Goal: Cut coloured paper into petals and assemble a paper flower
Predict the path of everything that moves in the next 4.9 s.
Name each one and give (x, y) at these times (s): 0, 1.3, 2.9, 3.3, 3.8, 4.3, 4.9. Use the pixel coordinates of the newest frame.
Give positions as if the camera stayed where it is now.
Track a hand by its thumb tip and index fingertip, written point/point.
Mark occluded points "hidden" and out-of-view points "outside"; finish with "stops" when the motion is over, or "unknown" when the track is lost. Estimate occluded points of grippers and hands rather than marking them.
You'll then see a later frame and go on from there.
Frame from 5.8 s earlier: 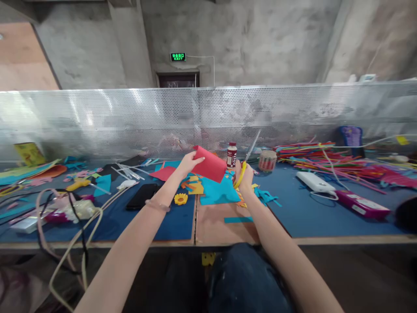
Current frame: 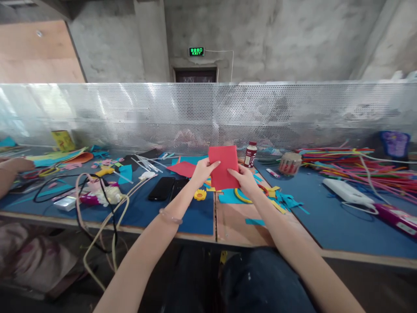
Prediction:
red paper sheet with centre crease: (223, 167) (224, 167) (225, 167) (231, 173) (233, 182) stops
left hand: (221, 162)/(221, 160) (218, 159)/(220, 163) (218, 159)/(221, 160) (224, 164)/(226, 163) (228, 171)/(232, 172) stops
right hand: (230, 170)/(227, 166) (228, 169)/(228, 168) (230, 169)/(229, 164) (232, 167)/(232, 163) (233, 177)/(235, 173) (233, 179)/(235, 176) (238, 173)/(236, 175)

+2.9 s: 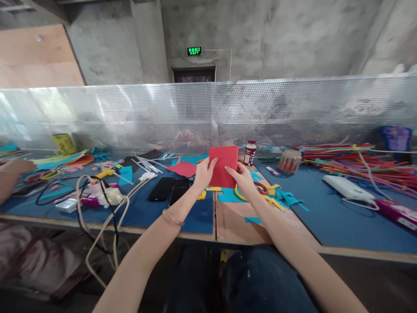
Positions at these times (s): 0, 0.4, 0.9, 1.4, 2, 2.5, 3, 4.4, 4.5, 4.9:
red paper sheet with centre crease: (223, 166) (229, 172) (231, 181) (232, 181) (233, 182) (225, 178) (222, 176) (222, 175) (218, 181) (210, 187)
left hand: (216, 158)/(219, 159) (222, 163)/(225, 162) (226, 170)/(231, 171) (226, 171)/(230, 170) (225, 170)/(229, 169) (219, 166)/(220, 169) (216, 164)/(216, 168) (216, 163)/(215, 160) (219, 164)/(212, 150) (218, 162)/(218, 165)
right hand: (228, 168)/(227, 163) (230, 165)/(230, 162) (232, 176)/(234, 172) (232, 177)/(234, 174) (236, 172)/(235, 174) (240, 158)/(232, 161) (224, 168)/(224, 167) (226, 170)/(223, 170) (223, 174)/(220, 175) (214, 183)/(213, 187)

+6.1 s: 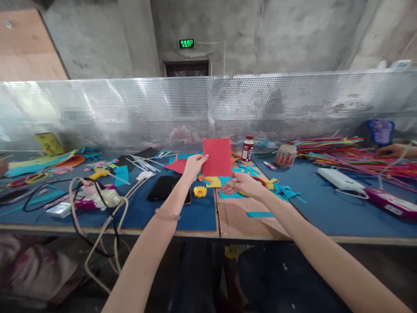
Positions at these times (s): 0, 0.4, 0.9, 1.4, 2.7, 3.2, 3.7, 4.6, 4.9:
yellow and red handled scissors: (259, 182) (259, 182) (259, 182) (259, 182) (243, 168) (240, 169) (234, 172) (236, 168) (241, 167)
red paper sheet with centre crease: (217, 157) (226, 162) (235, 167) (229, 169) (208, 142) (199, 120) (205, 123) (213, 125) (214, 125)
left hand: (209, 155)/(209, 159) (220, 163)/(215, 168) (228, 166)/(225, 166) (213, 165)/(211, 162) (189, 143)/(189, 147) (175, 122)/(174, 128) (182, 122)/(180, 129) (185, 126)/(184, 132) (186, 126)/(185, 129)
right hand: (226, 184)/(224, 179) (224, 168)/(227, 161) (239, 170)/(239, 165) (245, 169)/(246, 162) (237, 170)/(240, 176) unknown

